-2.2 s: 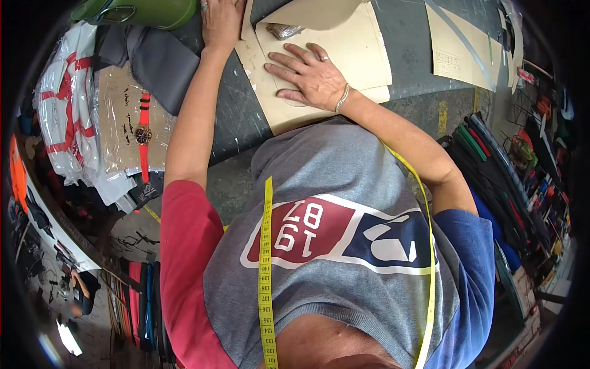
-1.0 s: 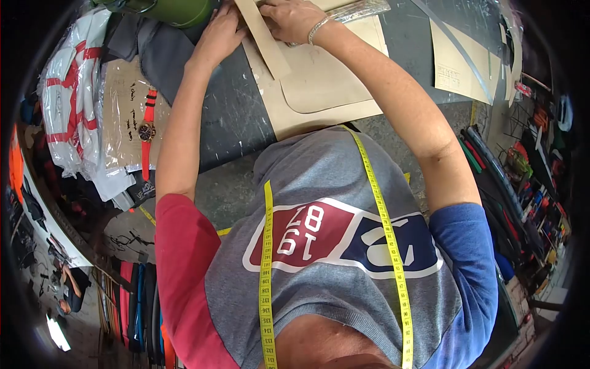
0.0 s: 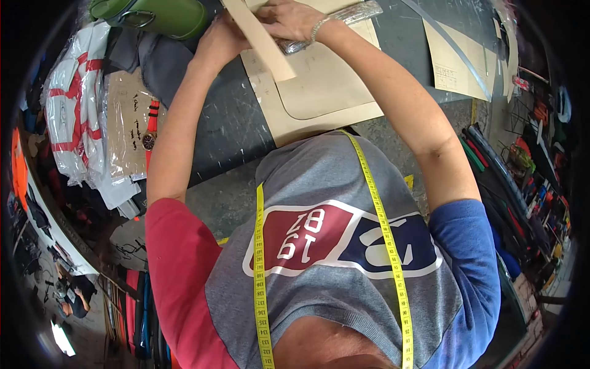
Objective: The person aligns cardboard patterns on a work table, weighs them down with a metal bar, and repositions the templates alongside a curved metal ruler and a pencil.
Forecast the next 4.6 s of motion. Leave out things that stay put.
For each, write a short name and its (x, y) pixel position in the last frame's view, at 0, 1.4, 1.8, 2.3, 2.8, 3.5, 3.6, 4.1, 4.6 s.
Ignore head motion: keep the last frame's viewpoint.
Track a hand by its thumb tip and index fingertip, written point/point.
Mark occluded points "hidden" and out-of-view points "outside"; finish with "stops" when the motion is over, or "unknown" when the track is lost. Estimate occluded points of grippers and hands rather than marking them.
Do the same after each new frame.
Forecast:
plastic-wrapped metal bar: (334, 21) (327, 21) outside outside outside outside outside outside outside
round-cornered cardboard pattern: (321, 61) (322, 44) (321, 39) stops
left hand: (248, 34)/(246, 14) (254, 42)/outside (254, 42)/outside (254, 43)/outside unknown
right hand: (263, 33)/(258, 20) (327, 30)/(308, 15) (308, 6)/outside outside outside outside outside (308, 2)/outside (304, 7)/outside

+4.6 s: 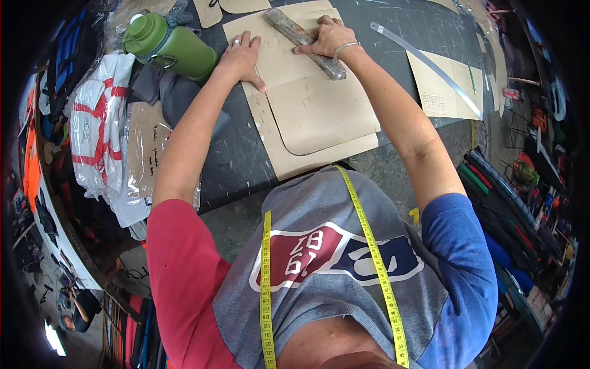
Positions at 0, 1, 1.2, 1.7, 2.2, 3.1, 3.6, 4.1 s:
left hand: (257, 88)/(256, 37) (407, 126)/(408, 122) (534, 241)/(538, 235) unknown
right hand: (298, 53)/(318, 37) (417, 170)/(416, 174) (421, 181)/(421, 184) (433, 150)/(432, 152) (433, 142)/(432, 144) (449, 137)/(449, 136) (424, 145)/(424, 143) (385, 137)/(387, 136)

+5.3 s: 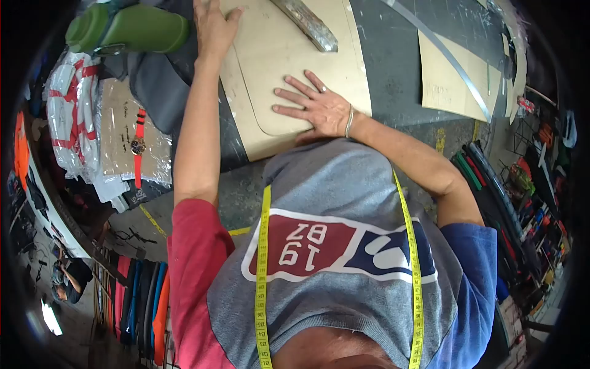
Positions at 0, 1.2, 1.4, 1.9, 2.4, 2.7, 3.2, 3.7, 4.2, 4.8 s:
plastic-wrapped metal bar: (301, 14) (301, 14) (301, 14) (301, 14) (301, 14) (301, 14) (301, 14) (291, 4) (287, 3) (309, 17)
left hand: (232, 11)/outside outside outside outside outside outside outside outside outside outside
right hand: (298, 142)/(273, 107) (298, 131)/(279, 107) (321, 86)/(316, 80) (358, 94)/(372, 75) (363, 97)/(371, 78) (364, 97)/(371, 79) (364, 98)/(371, 80) (309, 34)/(321, 12) (302, 28)/(311, 9) (314, 35)/(331, 21)

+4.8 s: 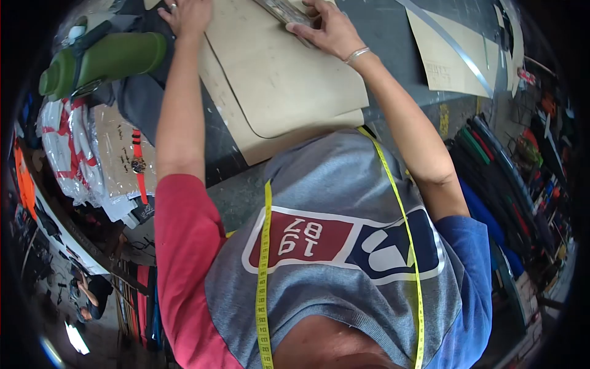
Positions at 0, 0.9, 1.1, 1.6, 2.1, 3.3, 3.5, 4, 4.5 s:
plastic-wrapped metal bar: (286, 11) (271, 4) stops
left hand: outside (216, 65)/(189, 52) unknown
right hand: (292, 30)/(308, 12) (359, 91)/(361, 81) (364, 91)/(366, 82) (391, 108)/(389, 102) (463, 111)/(459, 103) (500, 76)/(497, 70) (500, 76)/(496, 71) (494, 77)/(491, 72) (494, 86)/(491, 82)

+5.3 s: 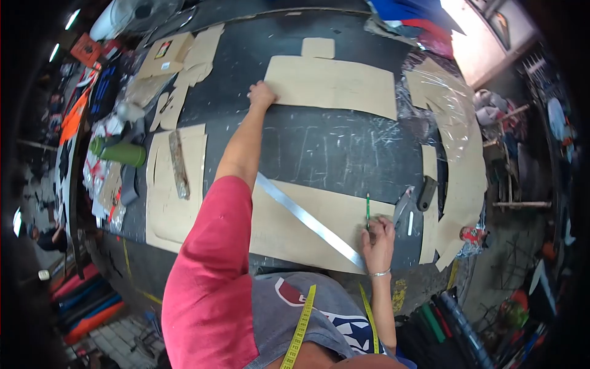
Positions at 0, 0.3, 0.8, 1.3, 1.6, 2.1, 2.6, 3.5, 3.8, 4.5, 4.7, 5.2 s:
long rectangular cardboard pattern: (334, 84) (333, 82) (331, 82) (262, 76) (219, 96) (231, 100) (235, 98) (233, 101) stops
green pencil: (368, 211) (369, 212) (373, 211) (340, 167) (304, 118) (295, 99) (307, 101) (300, 101) (293, 104) (300, 103) (299, 104) (295, 105)
left hand: (278, 98)/(262, 85) (278, 98)/(262, 86) (277, 96)/(261, 87) (200, 92)/(204, 90) (170, 111)/(173, 110) (171, 120)/(168, 116) stops
right hand: (366, 233)/(372, 222) (365, 223)/(373, 211) (364, 219)/(369, 207) (321, 167)/(323, 169) (278, 119)/(284, 122) (266, 105)/(286, 102) (277, 105)/(289, 104) (272, 110)/(284, 103) (269, 110)/(282, 102) (272, 111)/(287, 107) stops

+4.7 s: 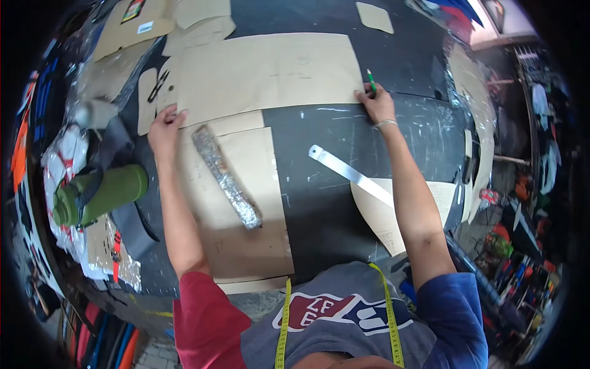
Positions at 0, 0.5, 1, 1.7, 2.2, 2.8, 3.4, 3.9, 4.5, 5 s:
left hand: (186, 113)/(174, 108) (185, 113)/(175, 108) (185, 112)/(174, 107) (186, 112)/(174, 108) (187, 112)/(174, 108) (186, 113)/(173, 108) (186, 112)/(174, 108) (187, 109)/(174, 102) (300, 131)/(279, 104) (300, 133)/(278, 105)

